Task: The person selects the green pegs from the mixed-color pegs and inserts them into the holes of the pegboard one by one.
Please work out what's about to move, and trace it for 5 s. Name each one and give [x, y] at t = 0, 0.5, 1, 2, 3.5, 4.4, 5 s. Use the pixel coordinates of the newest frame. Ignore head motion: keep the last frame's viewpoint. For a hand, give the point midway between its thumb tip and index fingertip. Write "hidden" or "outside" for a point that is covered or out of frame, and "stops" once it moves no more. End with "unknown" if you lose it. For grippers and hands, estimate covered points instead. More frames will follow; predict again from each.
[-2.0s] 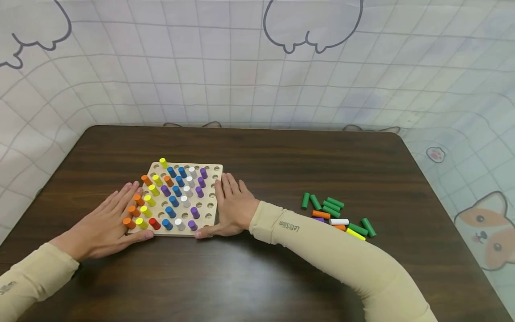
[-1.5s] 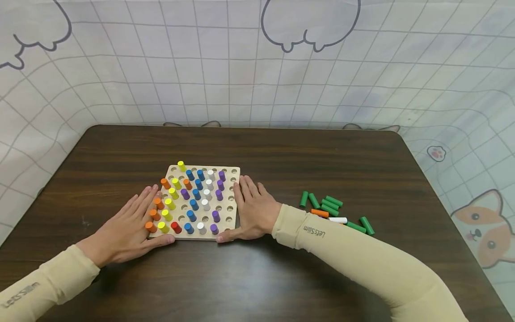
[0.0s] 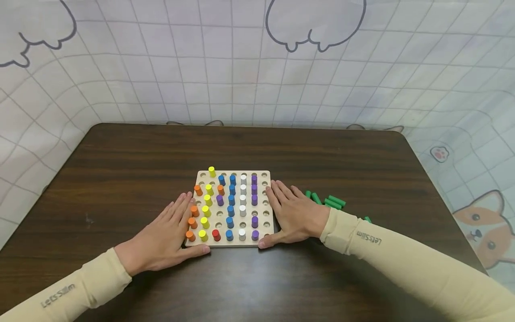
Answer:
green peg: [337, 200] [337, 200] [337, 200] [337, 200] [333, 198] [327, 183] [317, 173]
left hand: [204, 219] [196, 203] [195, 187] [201, 191] stops
right hand: [262, 211] [265, 200] [293, 174] [325, 193] [326, 195] [323, 179] [314, 170]

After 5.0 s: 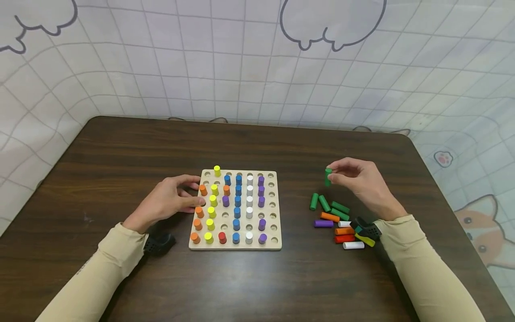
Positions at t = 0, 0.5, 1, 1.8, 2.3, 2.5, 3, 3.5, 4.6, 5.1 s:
green peg: [327, 177] [313, 171] [291, 166] [271, 169] [269, 172] stops
right hand: [324, 173] [311, 167] [290, 162] [270, 166] [269, 169] [269, 171] [270, 172] [270, 172] [303, 170] [318, 188]

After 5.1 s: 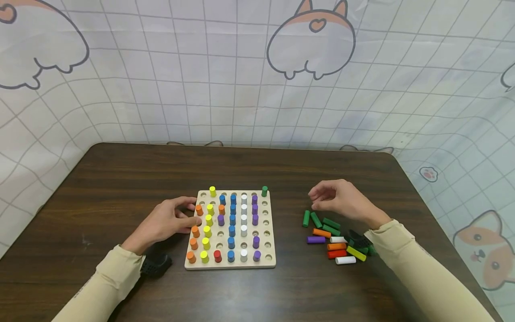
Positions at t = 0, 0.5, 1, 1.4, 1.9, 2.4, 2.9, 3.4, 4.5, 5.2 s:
green peg: [332, 224] [332, 224] [332, 224] [331, 223] [330, 223] [327, 219] [324, 215] [319, 205] [289, 189] [271, 190]
right hand: [309, 201] [322, 211] [324, 214] [325, 215] [323, 220] [322, 217] [320, 213] [313, 201] [286, 187] [270, 186]

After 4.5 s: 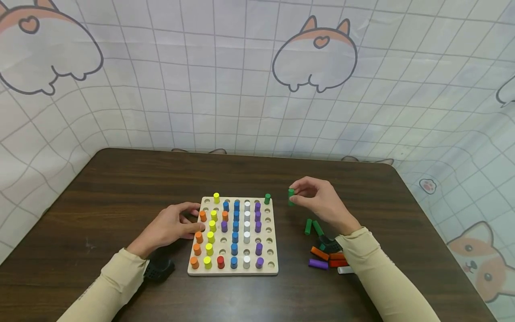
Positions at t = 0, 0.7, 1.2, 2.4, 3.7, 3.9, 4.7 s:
green peg: [291, 197] [274, 197] [270, 202] [268, 205] stops
right hand: [288, 194] [273, 193] [269, 199] [267, 204] [275, 199] [279, 198] [295, 204]

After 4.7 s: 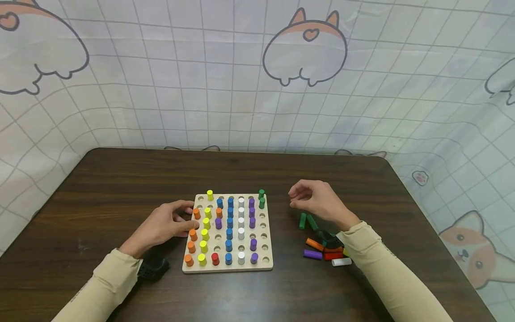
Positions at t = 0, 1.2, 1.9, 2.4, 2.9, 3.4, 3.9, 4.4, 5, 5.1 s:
green peg: [312, 222] [312, 221] [318, 220] [317, 220] [305, 209] [287, 199] [275, 201] [265, 205] [263, 209] [263, 209]
right hand: [289, 199] [308, 216] [313, 217] [312, 220] [300, 209] [285, 199] [273, 200] [265, 203] stops

